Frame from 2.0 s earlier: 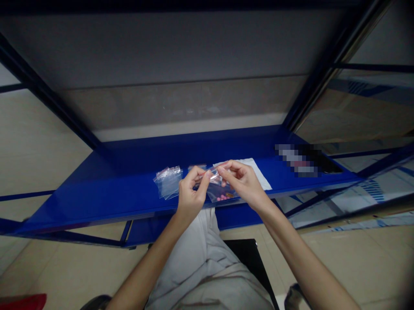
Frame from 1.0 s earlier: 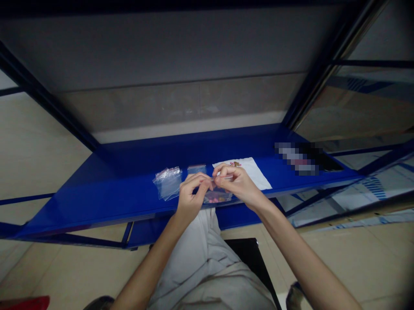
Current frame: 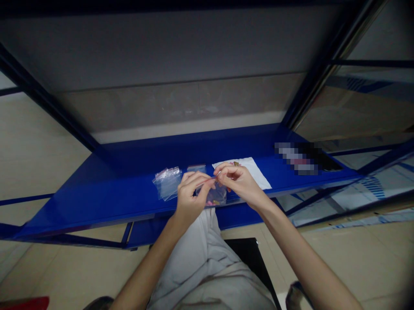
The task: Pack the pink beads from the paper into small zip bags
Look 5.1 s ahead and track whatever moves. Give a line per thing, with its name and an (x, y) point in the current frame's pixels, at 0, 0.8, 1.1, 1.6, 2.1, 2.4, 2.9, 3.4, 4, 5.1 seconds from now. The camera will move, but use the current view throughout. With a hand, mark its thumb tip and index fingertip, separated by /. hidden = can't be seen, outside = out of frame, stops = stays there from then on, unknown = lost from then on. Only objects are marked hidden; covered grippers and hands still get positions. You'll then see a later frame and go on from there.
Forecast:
small clear zip bag of pink beads: (215, 193) (209, 188) (208, 194) (208, 188) (209, 187) (206, 186) (203, 185) (193, 171) (196, 175) (196, 174)
left hand: (213, 179)/(214, 190) (202, 181)/(211, 184) (200, 181)/(208, 188) (200, 183)/(200, 186) (202, 182)/(201, 180) (198, 177)/(199, 178) (197, 166)/(197, 168) (187, 159)/(183, 157) (194, 171)/(189, 159) (195, 182)/(200, 174)
right hand: (215, 176)/(219, 185) (213, 175)/(217, 182) (208, 181)/(208, 181) (210, 177)/(210, 180) (210, 176)/(209, 178) (211, 173)/(211, 182) (207, 170)/(206, 172) (203, 174)/(203, 171) (203, 176)/(204, 172) (233, 162)/(231, 162)

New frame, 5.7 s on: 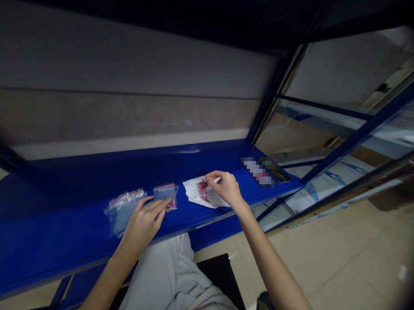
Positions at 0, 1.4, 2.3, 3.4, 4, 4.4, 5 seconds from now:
small clear zip bag: hidden (126, 206) (180, 223) (167, 238) (167, 230) (164, 233) (164, 244)
left hand: (165, 207)/(174, 201) (112, 209)/(106, 213) (177, 218)/(172, 224) (173, 220)/(177, 225) (188, 232)/(181, 207) (181, 237)/(191, 210) (176, 231)/(188, 218)
right hand: (209, 179)/(205, 178) (216, 184)/(214, 183) (184, 222)/(172, 207) (179, 235)/(176, 226) (176, 223)/(166, 225) (174, 233)/(168, 229) (170, 255)/(160, 250)

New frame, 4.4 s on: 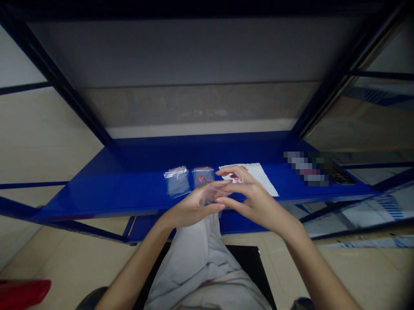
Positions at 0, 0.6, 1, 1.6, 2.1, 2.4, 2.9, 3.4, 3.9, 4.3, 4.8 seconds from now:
small clear zip bag: (212, 197) (210, 206) (213, 210) (208, 190) (210, 193) (210, 194) (214, 193) (216, 195) (219, 201) (213, 193) (209, 191)
left hand: (226, 204)/(233, 185) (219, 200)/(230, 192) (220, 206)/(230, 202) (216, 195)/(217, 180) (218, 198)/(218, 182) (217, 199)/(216, 181) (221, 194)/(223, 179) (224, 193)/(227, 180) (231, 198)/(238, 200) (221, 191)/(223, 183) (217, 195)/(216, 179)
right hand: (221, 198)/(215, 195) (216, 214)/(208, 209) (218, 221)/(207, 214) (239, 177)/(235, 176) (250, 171)/(248, 168) (250, 170)/(250, 171) (230, 186)/(226, 183) (228, 186)/(223, 183) (229, 191)/(227, 192) (253, 167)/(252, 167) (247, 175)/(243, 174)

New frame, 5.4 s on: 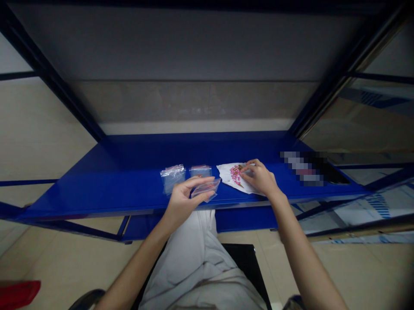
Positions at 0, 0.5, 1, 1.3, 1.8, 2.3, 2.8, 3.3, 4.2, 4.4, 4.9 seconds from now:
small clear zip bag: (206, 189) (208, 192) (211, 192) (213, 193) (217, 199) (217, 197) (207, 185) (205, 188) (212, 190) (212, 190) (218, 200)
pink bead: hidden (235, 172) (220, 185) (220, 186) hidden hidden hidden hidden hidden hidden hidden
left hand: (214, 191)/(214, 179) (218, 193)/(218, 182) (222, 190)/(223, 185) (223, 191)/(224, 187) (228, 198)/(229, 194) (228, 197)/(231, 194) (215, 184)/(216, 178) (213, 183)/(213, 179) (223, 188)/(224, 182) (224, 187)/(225, 182) (229, 197)/(230, 194)
right hand: (242, 173)/(241, 172) (238, 173)/(236, 172) (226, 187)/(221, 186) (227, 186)/(221, 187) (228, 191)/(226, 190) (228, 195)/(228, 194) (247, 172)/(243, 171) (242, 177)/(239, 177) (224, 185)/(221, 185) (224, 183)/(220, 183) (228, 190)/(225, 187)

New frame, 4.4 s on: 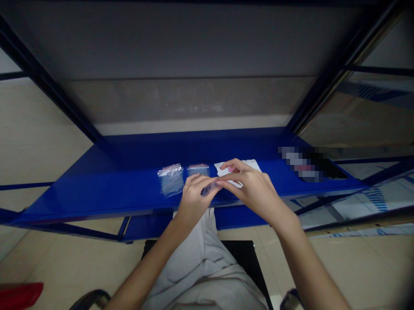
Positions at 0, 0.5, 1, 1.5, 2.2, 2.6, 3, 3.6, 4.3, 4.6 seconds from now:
small clear zip bag: (209, 189) (214, 199) (214, 190) (204, 167) (202, 176) (203, 179) (208, 187) (216, 199) (217, 199) (197, 172)
left hand: (221, 186)/(222, 181) (225, 195)/(227, 193) (225, 182)/(226, 179) (211, 155)/(211, 153) (208, 166)/(208, 166) (214, 177)/(211, 177) (219, 182)/(219, 183) (228, 198)/(227, 196) (220, 182)/(225, 191) (190, 156)/(197, 161)
right hand: (221, 182)/(217, 182) (224, 189)/(221, 186) (226, 182)/(226, 179) (225, 178)/(224, 171) (223, 181)/(221, 179) (225, 174)/(225, 173) (222, 185)/(219, 183) (225, 190)/(223, 188) (228, 187)/(227, 183) (231, 174)/(230, 173)

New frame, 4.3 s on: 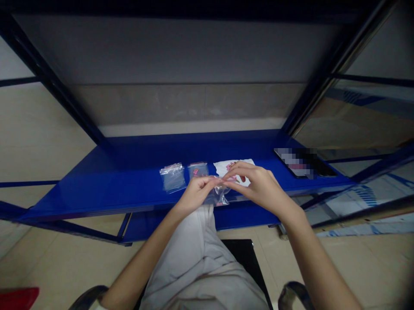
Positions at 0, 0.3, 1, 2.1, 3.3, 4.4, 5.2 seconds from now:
small clear zip bag: (217, 191) (197, 169) (196, 170) (203, 171) (202, 175) (209, 181) (206, 181)
left hand: (219, 176)/(224, 185) (191, 154)/(197, 159) (202, 165)/(199, 167) (206, 166)/(207, 162) (203, 168)/(203, 164) (218, 181)/(220, 172) (207, 173)/(207, 170)
right hand: (226, 180)/(225, 177) (229, 171)/(228, 171) (212, 175)/(211, 174) (220, 160)/(214, 159) (238, 176)/(236, 175) (222, 176)/(218, 176) (239, 176)/(235, 174)

